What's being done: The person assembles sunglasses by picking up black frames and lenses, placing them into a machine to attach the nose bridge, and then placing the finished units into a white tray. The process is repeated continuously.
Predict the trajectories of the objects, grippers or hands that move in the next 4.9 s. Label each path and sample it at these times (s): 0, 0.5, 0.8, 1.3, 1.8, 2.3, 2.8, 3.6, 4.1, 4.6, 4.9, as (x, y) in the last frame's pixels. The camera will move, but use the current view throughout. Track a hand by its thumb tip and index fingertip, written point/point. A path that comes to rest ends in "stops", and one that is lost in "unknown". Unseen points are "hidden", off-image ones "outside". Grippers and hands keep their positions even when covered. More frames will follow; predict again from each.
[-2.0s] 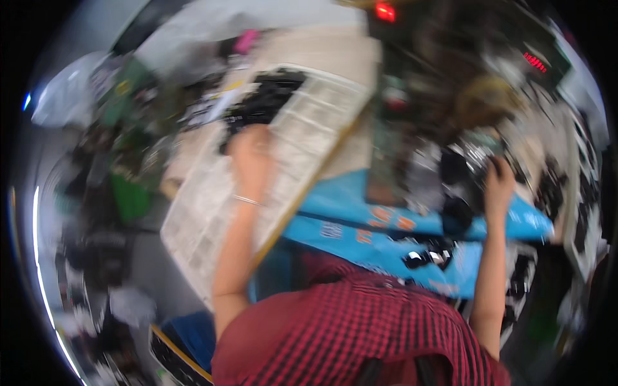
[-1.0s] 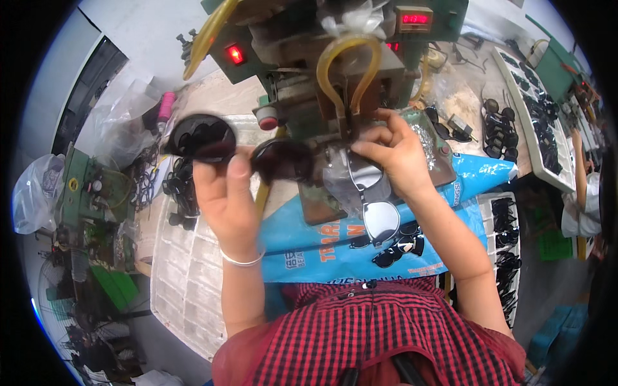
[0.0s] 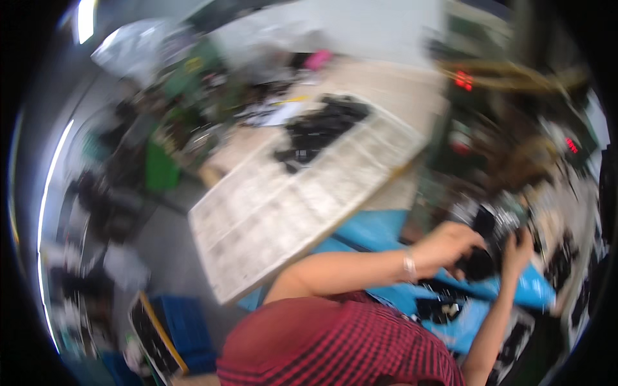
black sunglasses front: hidden hidden hidden (290, 137) (480, 157) (414, 219) (476, 246) (477, 247) (477, 247) hidden hidden
black sunglasses front: hidden hidden hidden hidden hidden hidden hidden (286, 135) (309, 155) (471, 142) (477, 243)
left hand: (478, 241)/(482, 248) (451, 227)/(446, 238) (288, 149)/(281, 155) (280, 128)/(285, 128) (473, 154)/(484, 131) (416, 227)/(412, 211) (455, 253)/(468, 253) (284, 153)/(289, 144) (305, 158)/(304, 154) (451, 150)/(449, 131) (461, 239)/(460, 240)
right hand: (512, 233)/(519, 228) (515, 208)/(523, 201) (522, 224)/(525, 216) (505, 220)/(511, 207) (480, 204)/(492, 183) (506, 265)/(514, 260) (511, 230)/(514, 229) (517, 232)/(519, 226) (500, 221)/(510, 203) (480, 206)/(495, 185) (501, 232)/(508, 221)

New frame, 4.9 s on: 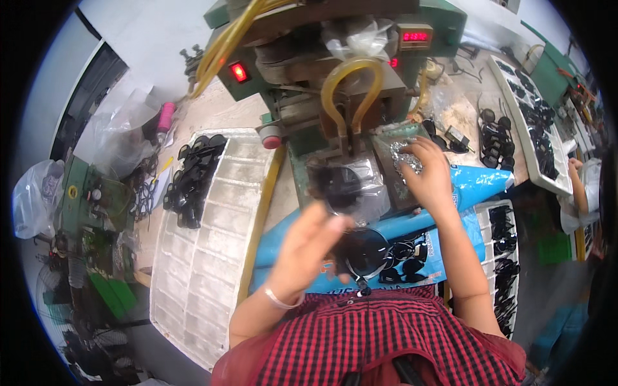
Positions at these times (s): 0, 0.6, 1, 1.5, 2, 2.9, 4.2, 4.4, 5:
black sunglasses front: (350, 218) (371, 206) (372, 209) (372, 209) (372, 209) hidden hidden hidden hidden
black sunglasses front: hidden hidden hidden (178, 191) (264, 176) (371, 205) (375, 208) (375, 208) hidden
black sunglasses front: hidden hidden hidden hidden hidden hidden (236, 181) (245, 179) (375, 217)
left hand: (340, 217)/(345, 216) (374, 193)/(382, 205) (213, 194)/(204, 185) (180, 199)/(175, 196) (261, 184)/(247, 162) (361, 195)/(372, 209) (229, 184)/(226, 182) (242, 183)/(237, 166) (365, 211)/(371, 220)
right hand: (404, 167)/(406, 152) (423, 150)/(422, 142) (423, 159)/(421, 151) (424, 177)/(422, 168) (357, 164)/(366, 130) (413, 157)/(416, 151) (372, 154)/(377, 126) (365, 162)/(369, 133) (415, 164)/(417, 153)

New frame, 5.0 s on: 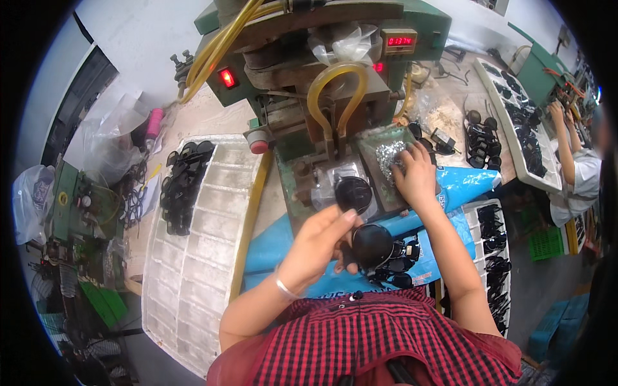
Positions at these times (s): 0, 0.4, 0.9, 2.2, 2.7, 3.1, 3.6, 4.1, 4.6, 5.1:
black sunglasses front: hidden hidden hidden (278, 198) (324, 217) (360, 272) (357, 270) (357, 270) (344, 274) (341, 271)
stack of black sunglasses fronts: hidden hidden hidden hidden hidden hidden (412, 252) (398, 242) (383, 247) (400, 252)
left hand: (352, 214)/(358, 223) (352, 200)/(360, 215) (338, 219)/(355, 236) (262, 199)/(280, 195) (321, 219)/(318, 204) (347, 284)/(341, 278) (384, 251)/(387, 246) (368, 257)/(372, 250) (347, 269)/(352, 253) (347, 273)/(348, 254)
right hand: (401, 167)/(403, 156) (396, 167)/(400, 158) (402, 163)/(404, 157) (339, 170)/(346, 143) (382, 176)/(381, 150) (429, 265)/(434, 253) (415, 237)/(421, 233) (406, 241)/(403, 236) (393, 249)/(390, 236) (415, 255)/(413, 248)

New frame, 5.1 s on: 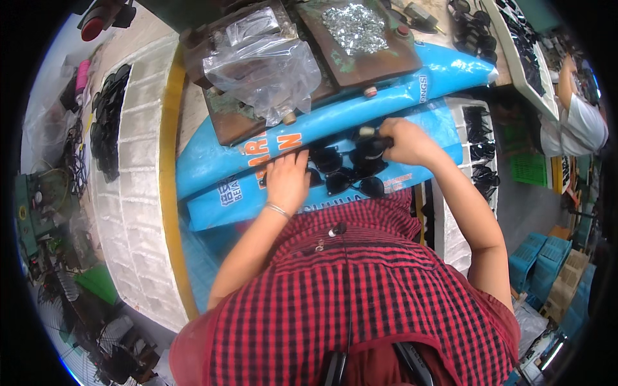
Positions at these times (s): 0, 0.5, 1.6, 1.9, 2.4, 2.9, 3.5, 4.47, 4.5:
stack of black sunglasses fronts: (371, 148) (341, 161) (347, 171) (351, 169) (353, 169) (347, 169) (367, 158) (525, 46) (519, 41)
stack of black sunglasses fronts: hidden hidden (313, 161) (314, 164) (320, 159) (289, 166) (292, 173) (406, 103) (409, 103)
left hand: (306, 176)/(304, 152) (307, 167)/(307, 148) (313, 179)/(297, 154) (314, 176)/(301, 157) (311, 174)/(303, 160) (284, 180)/(273, 163) (285, 195)/(273, 174) (415, 129)/(396, 99) (418, 125)/(399, 96)
right hand: (390, 153)/(387, 143) (362, 158)/(355, 146) (363, 189)/(368, 167) (371, 177)/(373, 167) (365, 196)/(376, 179) (364, 189)/(368, 170) (372, 190)/(379, 167) (512, 32)/(513, 36) (509, 30)/(509, 34)

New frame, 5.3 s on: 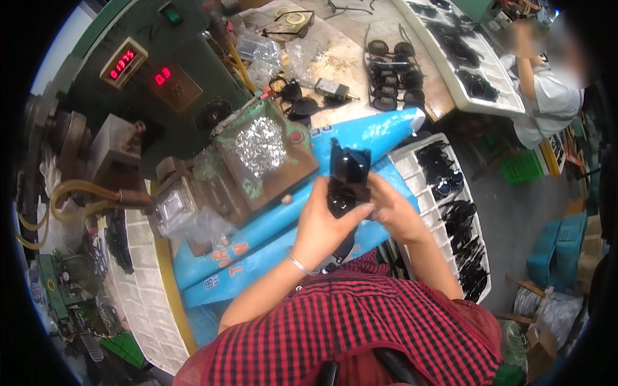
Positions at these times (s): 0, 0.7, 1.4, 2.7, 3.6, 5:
stack of black sunglasses fronts: (348, 180) (371, 225) (475, 81) hidden hidden hidden
black sunglasses front: hidden hidden hidden (117, 227) (256, 194) (291, 237)
left hand: (365, 210)/(344, 186) (372, 276)/(359, 216) (313, 238)/(296, 205) (114, 245)/(114, 236) (189, 226)/(207, 231) (119, 239)/(116, 242)
right hand: (378, 210)/(362, 168) (369, 211)/(361, 201) (477, 60)/(492, 73) (355, 215)/(348, 212) (271, 135)/(271, 130) (201, 169)/(201, 133)

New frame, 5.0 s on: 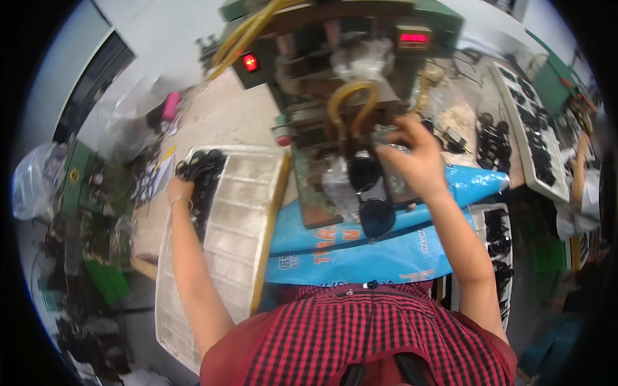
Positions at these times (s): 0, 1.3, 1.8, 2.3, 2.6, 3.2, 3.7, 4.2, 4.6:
black sunglasses front: (190, 170) (373, 196) (399, 253) stops
black sunglasses front: hidden hidden (201, 168) (206, 166) (213, 157) (357, 203) (370, 197) stops
left hand: (189, 180)/(183, 181) (360, 187)/(371, 201) (204, 168)/(202, 162) (204, 174)/(201, 168) (211, 166)/(205, 171) (351, 214)/(355, 213) (368, 196)/(365, 208) (204, 170)/(201, 165) (193, 164)/(187, 162)
right hand: (384, 149)/(391, 124) (414, 153)/(414, 147) (414, 158)/(413, 150) (420, 177)/(418, 170) (362, 156)/(371, 133) (394, 159)/(397, 144) (403, 156)/(410, 146) (406, 149)/(408, 144) (424, 172)/(425, 166)

